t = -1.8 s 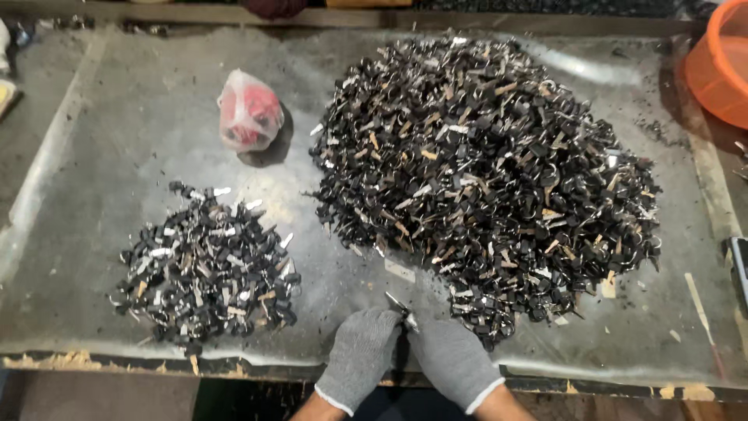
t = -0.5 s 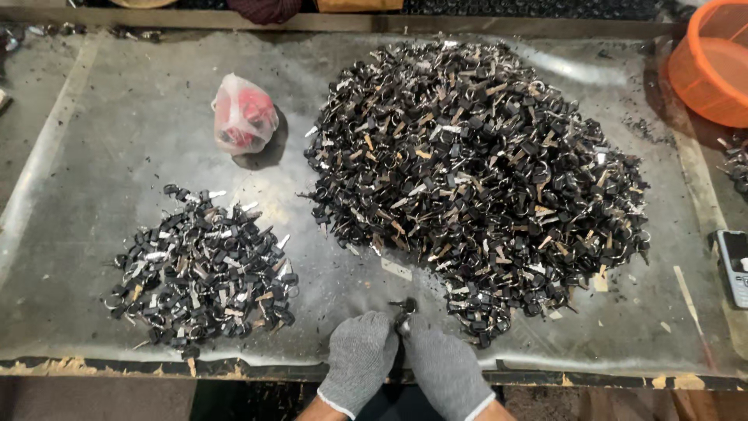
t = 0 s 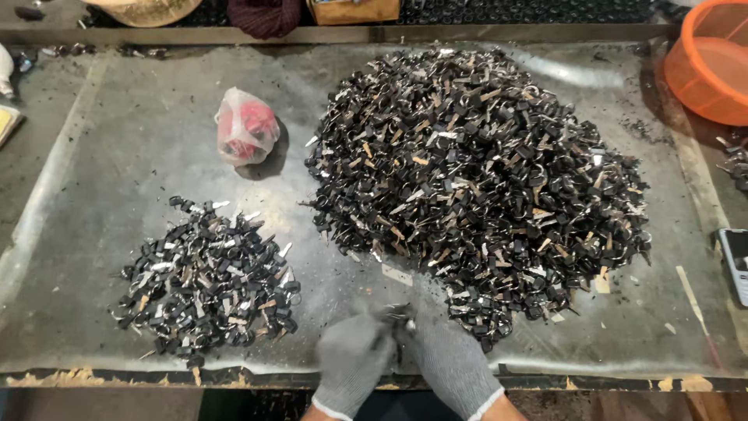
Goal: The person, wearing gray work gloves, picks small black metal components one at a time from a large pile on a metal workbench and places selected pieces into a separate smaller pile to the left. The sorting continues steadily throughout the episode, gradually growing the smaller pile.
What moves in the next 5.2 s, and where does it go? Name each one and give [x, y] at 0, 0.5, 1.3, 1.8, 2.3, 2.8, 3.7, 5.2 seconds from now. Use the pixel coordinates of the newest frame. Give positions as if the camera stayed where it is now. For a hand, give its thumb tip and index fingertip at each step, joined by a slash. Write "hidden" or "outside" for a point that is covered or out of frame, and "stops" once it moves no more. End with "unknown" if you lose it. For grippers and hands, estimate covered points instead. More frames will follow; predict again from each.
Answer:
small metal hand tool: [409, 325] [430, 354] [425, 335] [414, 330] [423, 321] [415, 321] [410, 328] [411, 341]
left hand: [383, 328]/[380, 334] [455, 322]/[449, 293] [395, 335]/[393, 304] [393, 344]/[399, 318] [398, 329]/[398, 305] [395, 339]/[399, 317] [388, 332]/[390, 314] [384, 319]/[377, 302]
right hand: [407, 335]/[424, 283] [437, 368]/[441, 328] [424, 348]/[434, 333] [431, 348]/[427, 300] [427, 332]/[436, 320] [411, 335]/[419, 306] [408, 347]/[414, 336] [410, 357]/[424, 323]

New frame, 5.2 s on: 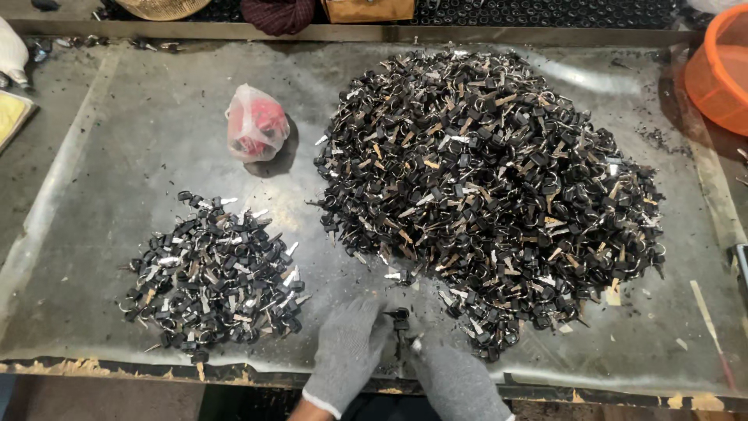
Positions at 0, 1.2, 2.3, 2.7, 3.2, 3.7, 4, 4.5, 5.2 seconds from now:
small metal hand tool: [416, 345] [415, 329] [427, 317] [431, 312] [422, 332] [414, 340] [423, 330] [421, 330] [427, 323]
black-headed keys on a ring: [403, 277] [403, 277] [403, 277] [403, 277] [403, 277] [403, 277] [403, 277] [403, 277] [397, 302]
left hand: [390, 323]/[384, 305] [395, 335]/[400, 320] [391, 338]/[401, 313] [398, 338]/[394, 326] [398, 337]/[391, 327] [401, 347]/[396, 349] [403, 341]/[399, 340] [365, 295]/[362, 284] [404, 321]/[407, 299]
right hand: [415, 362]/[430, 327] [414, 339]/[432, 325] [423, 344]/[426, 333] [428, 323]/[438, 322] [430, 348]/[437, 302] [416, 356]/[426, 349] [416, 345]/[426, 334] [420, 344]/[436, 306] [434, 347]/[431, 332]

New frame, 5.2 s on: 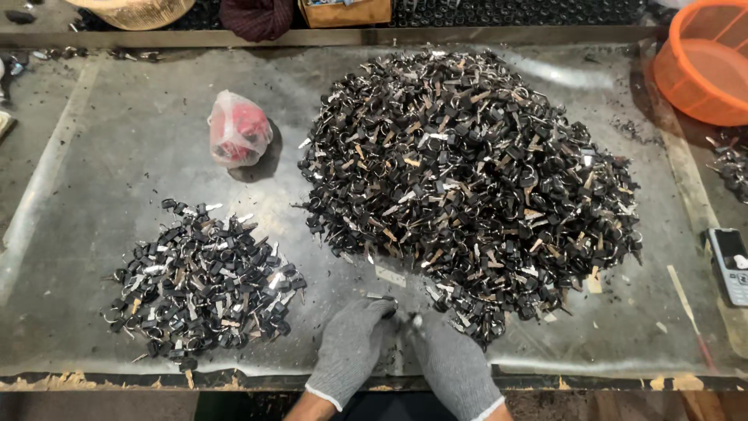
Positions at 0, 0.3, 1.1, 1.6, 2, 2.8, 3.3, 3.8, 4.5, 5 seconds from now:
small metal hand tool: [416, 322] [407, 325] [404, 321] [402, 319] [405, 319] [394, 329] [402, 322] [399, 329] [404, 320] [397, 357]
left hand: [392, 321]/[395, 299] [383, 325]/[387, 309] [381, 333]/[387, 316] [381, 328]/[386, 314] [384, 326]/[386, 311] [381, 334]/[387, 316] [381, 329]/[382, 316] [379, 336]/[389, 314] [384, 334]/[389, 314] [401, 311]/[422, 299]
right hand: [424, 345]/[421, 331] [398, 340]/[410, 324] [411, 331]/[417, 310] [410, 335]/[413, 299] [415, 329]/[424, 308] [406, 344]/[410, 331] [407, 342]/[422, 287] [416, 348]/[419, 336] [417, 335]/[426, 294] [395, 370]/[403, 344]

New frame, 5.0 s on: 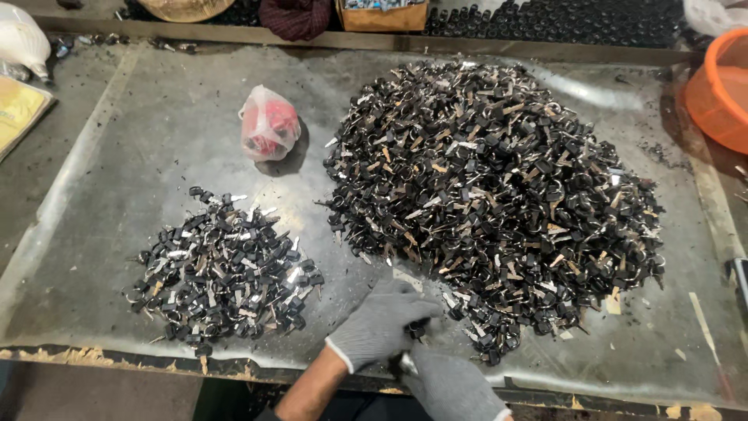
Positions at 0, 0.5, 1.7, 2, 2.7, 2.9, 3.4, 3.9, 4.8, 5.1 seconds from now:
small metal hand tool: [407, 364] [411, 330] [412, 325] [403, 332] [410, 337] [415, 334] [415, 333] [426, 345] [444, 368] [466, 335]
small pile of black-headed keys: [223, 274] [223, 274] [223, 274] [223, 274] [223, 274] [223, 274] [223, 274] [198, 263] stops
black-headed keys on a ring: [417, 326] [399, 306] [411, 307] [412, 306] [408, 322] [409, 322] hidden hidden hidden hidden
left hand: [418, 317]/[439, 307] [396, 331]/[393, 318] [390, 334]/[392, 304] [385, 336]/[398, 313] [394, 345]/[390, 348] [397, 341]/[393, 344] [369, 322]/[355, 332] [289, 260]/[282, 246] [416, 374]/[416, 361] [403, 341]/[409, 328]
right hand: [405, 376]/[414, 351] [410, 345]/[418, 316] [421, 343]/[436, 313] [412, 351]/[420, 334] [402, 357]/[409, 352] [423, 351]/[435, 334] [415, 348]/[422, 328] [424, 363]/[431, 308] [424, 383]/[434, 345] [442, 343]/[449, 319]

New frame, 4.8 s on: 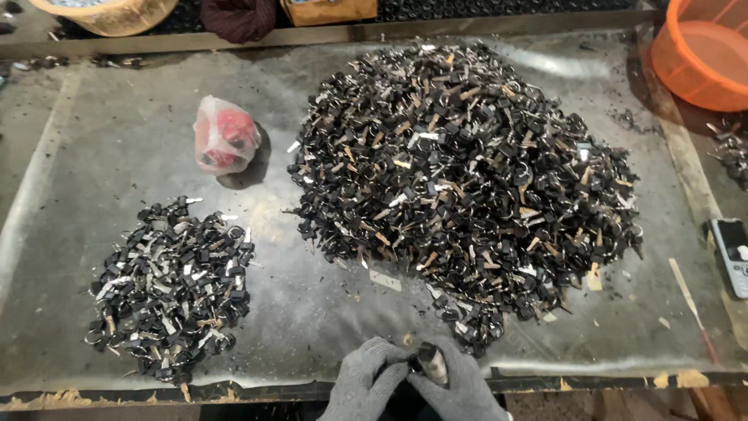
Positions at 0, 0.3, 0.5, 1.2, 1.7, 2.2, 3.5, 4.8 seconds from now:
small metal hand tool: [432, 363] [451, 326] [428, 358] [434, 380] [471, 300] [431, 341] [404, 330] [402, 338]
clump of black-headed keys: [471, 324] [471, 324] [471, 324] [471, 324] [445, 300] [381, 281] stops
left hand: [404, 372]/[402, 359] [388, 340]/[393, 327] [407, 366]/[408, 353] [411, 384]/[413, 371] [400, 362]/[400, 350] [390, 363]/[389, 348] [385, 340]/[387, 324] [383, 345]/[377, 342]
right hand: [414, 379]/[420, 340] [427, 337]/[432, 312] [413, 377]/[413, 332] [409, 397]/[412, 367] [465, 307]/[482, 306] [410, 352]/[410, 331] [411, 342]/[423, 331] [412, 355]/[419, 338]

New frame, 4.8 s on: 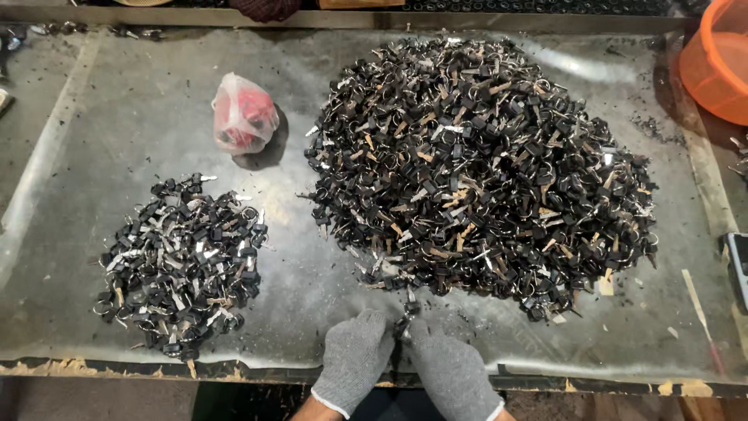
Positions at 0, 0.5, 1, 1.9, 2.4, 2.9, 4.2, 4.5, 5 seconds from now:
small metal hand tool: [408, 331] [413, 324] [426, 336] [415, 327] [414, 328] [413, 328] [417, 315] [415, 327] [406, 337]
left hand: [390, 337]/[383, 333] [391, 335]/[388, 323] [403, 340]/[397, 324] [394, 329]/[394, 314] [389, 334]/[398, 293] [394, 328]/[396, 311] [391, 330]/[393, 301] [393, 332]/[395, 317] [388, 340]/[402, 320]
right hand: [418, 349]/[424, 332] [411, 334]/[418, 315] [422, 351]/[430, 321] [411, 338]/[420, 320] [423, 348]/[429, 315] [415, 344]/[427, 322] [412, 327]/[419, 315] [418, 345]/[428, 313] [421, 352]/[428, 340]

